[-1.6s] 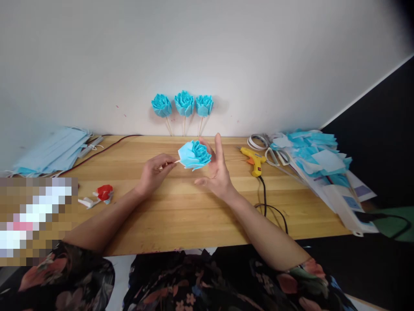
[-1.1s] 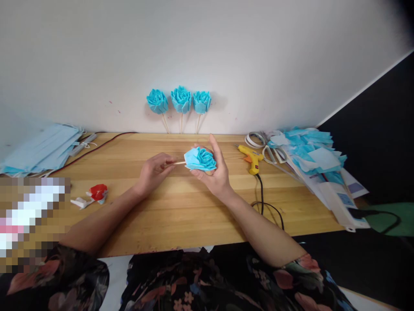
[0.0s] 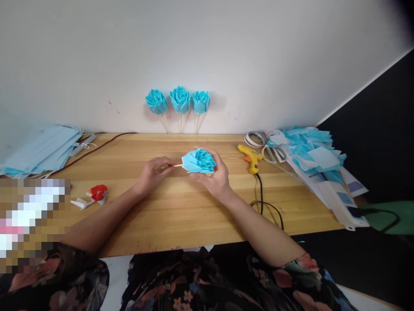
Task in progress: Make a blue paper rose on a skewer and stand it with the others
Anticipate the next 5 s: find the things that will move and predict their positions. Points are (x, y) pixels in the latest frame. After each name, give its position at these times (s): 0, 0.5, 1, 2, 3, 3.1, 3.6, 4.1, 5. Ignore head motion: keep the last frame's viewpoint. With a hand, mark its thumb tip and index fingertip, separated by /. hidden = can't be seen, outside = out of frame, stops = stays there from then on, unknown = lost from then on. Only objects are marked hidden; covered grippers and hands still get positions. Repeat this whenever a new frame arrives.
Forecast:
blue paper rose on a skewer: (198, 162) (200, 155) (195, 164) (200, 163) (197, 168) (197, 170) (196, 172) (188, 159) (183, 146)
left hand: (175, 167)/(174, 167) (176, 167)/(175, 167) (175, 166)/(175, 170) (176, 167)/(175, 168) (177, 168)/(180, 167) (177, 168)/(180, 167) (179, 168)/(181, 168) (169, 159)/(170, 162) (164, 154)/(165, 155)
right hand: (188, 177)/(195, 149) (194, 174)/(202, 134) (189, 185)/(195, 147) (191, 174)/(197, 152) (184, 185)/(191, 154) (184, 185)/(189, 156) (183, 187)/(186, 162) (205, 175)/(202, 150) (208, 157)/(205, 159)

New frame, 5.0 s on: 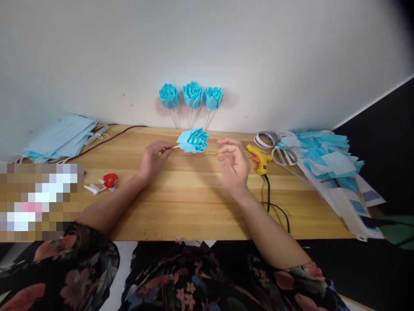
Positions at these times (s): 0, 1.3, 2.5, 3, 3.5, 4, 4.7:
blue paper rose on a skewer: (193, 141) (199, 136) (190, 124) (193, 122) (191, 120) (182, 113) (197, 144)
left hand: (173, 148)/(174, 150) (175, 151)/(177, 151) (170, 146)/(172, 146) (172, 146)/(174, 145) (172, 145)/(173, 143) (167, 140)/(166, 139) (180, 155)/(181, 158)
right hand: (219, 152)/(216, 154) (193, 150)/(197, 154) (212, 188)/(217, 163) (173, 225)/(174, 188) (202, 227)/(203, 196) unknown

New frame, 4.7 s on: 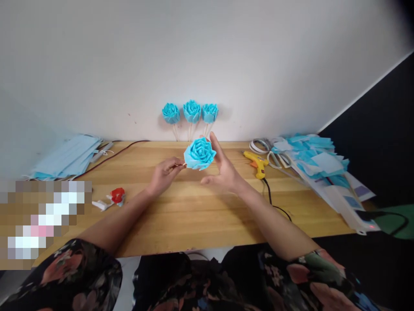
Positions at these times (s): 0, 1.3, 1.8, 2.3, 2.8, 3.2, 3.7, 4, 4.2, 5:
blue paper rose on a skewer: (199, 155) (204, 162) (209, 167) (205, 156) (206, 168) (199, 173) (193, 166) (195, 168) (195, 168) (197, 180)
left hand: (184, 166)/(185, 169) (186, 169)/(185, 170) (187, 170)/(186, 172) (186, 169)/(184, 170) (188, 170)/(186, 170) (186, 169)/(185, 170) (184, 167)/(182, 168) (184, 167)/(184, 168) (184, 167)/(184, 168) (190, 173)/(190, 173)
right hand: (200, 185)/(209, 132) (199, 184)/(199, 139) (200, 178)/(204, 154) (205, 176)/(206, 142) (195, 182)/(203, 157) (188, 193)/(198, 153) (200, 163)/(202, 166) (204, 160)/(205, 169) (209, 158)/(203, 165) (191, 195)/(193, 162)

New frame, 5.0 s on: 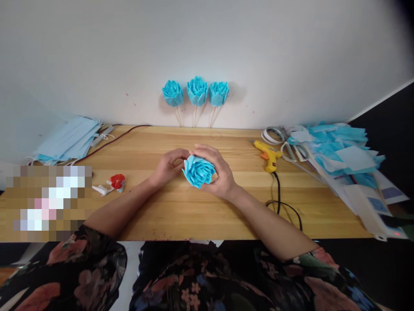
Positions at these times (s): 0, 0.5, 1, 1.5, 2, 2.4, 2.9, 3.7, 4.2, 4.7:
blue paper rose on a skewer: (198, 171) (195, 170) (196, 168) (196, 169) (198, 167) (201, 162) (203, 163) (205, 158) (201, 153) (201, 155)
left hand: (191, 162)/(191, 163) (191, 162)/(191, 163) (191, 161)/(190, 164) (192, 161)/(191, 163) (192, 161)/(191, 162) (187, 158)/(188, 159) (187, 158)/(189, 156) stops
right hand: (190, 187)/(193, 152) (185, 191)/(196, 142) (191, 186)/(191, 151) (188, 193)/(195, 148) (189, 184)/(193, 157) (190, 193)/(200, 140) (192, 181)/(200, 152) (194, 175)/(203, 146) (194, 176)/(203, 135) (194, 172)/(202, 145)

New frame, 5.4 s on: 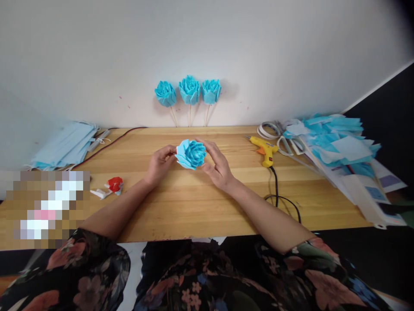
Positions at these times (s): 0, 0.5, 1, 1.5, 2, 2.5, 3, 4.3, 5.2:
blue paper rose on a skewer: (191, 154) (196, 159) (182, 150) (176, 149) (189, 129) (200, 134) (201, 137) (201, 138) (207, 133)
left hand: (181, 155)/(179, 157) (183, 156)/(184, 160) (183, 155)/(181, 157) (189, 160)/(190, 158) (184, 168)/(166, 120) (215, 164)/(185, 73) (215, 146)/(196, 90) (204, 164)/(199, 80) (218, 155)/(212, 107)
right hand: (203, 168)/(194, 140) (189, 180)/(197, 136) (186, 173)/(193, 136) (190, 163)/(184, 164) (200, 152)/(197, 155) (202, 153)/(198, 155) (205, 150)/(199, 152) (202, 156)/(195, 161) (201, 153)/(200, 155)

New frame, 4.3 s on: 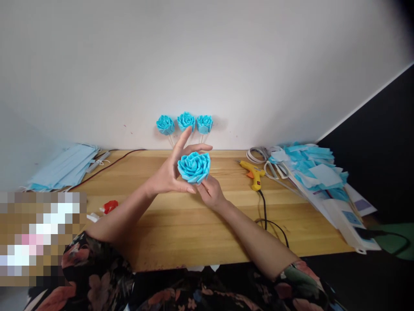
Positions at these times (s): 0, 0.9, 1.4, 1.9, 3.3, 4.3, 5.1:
blue paper rose on a skewer: (194, 168) (200, 162) (202, 160) (195, 172) (197, 162) (212, 146) (209, 146)
left hand: (195, 196)/(193, 126) (208, 187)/(204, 142) (205, 185)/(202, 137) (207, 197)/(206, 142) (203, 185)/(191, 131) (44, 214)/outside (63, 227)/(32, 207)
right hand: (195, 182)/(189, 185) (195, 178)/(194, 179) (197, 177)/(195, 180) (196, 179)/(193, 180) (193, 178)/(196, 184) (197, 173)/(194, 173) (196, 174)/(193, 173)

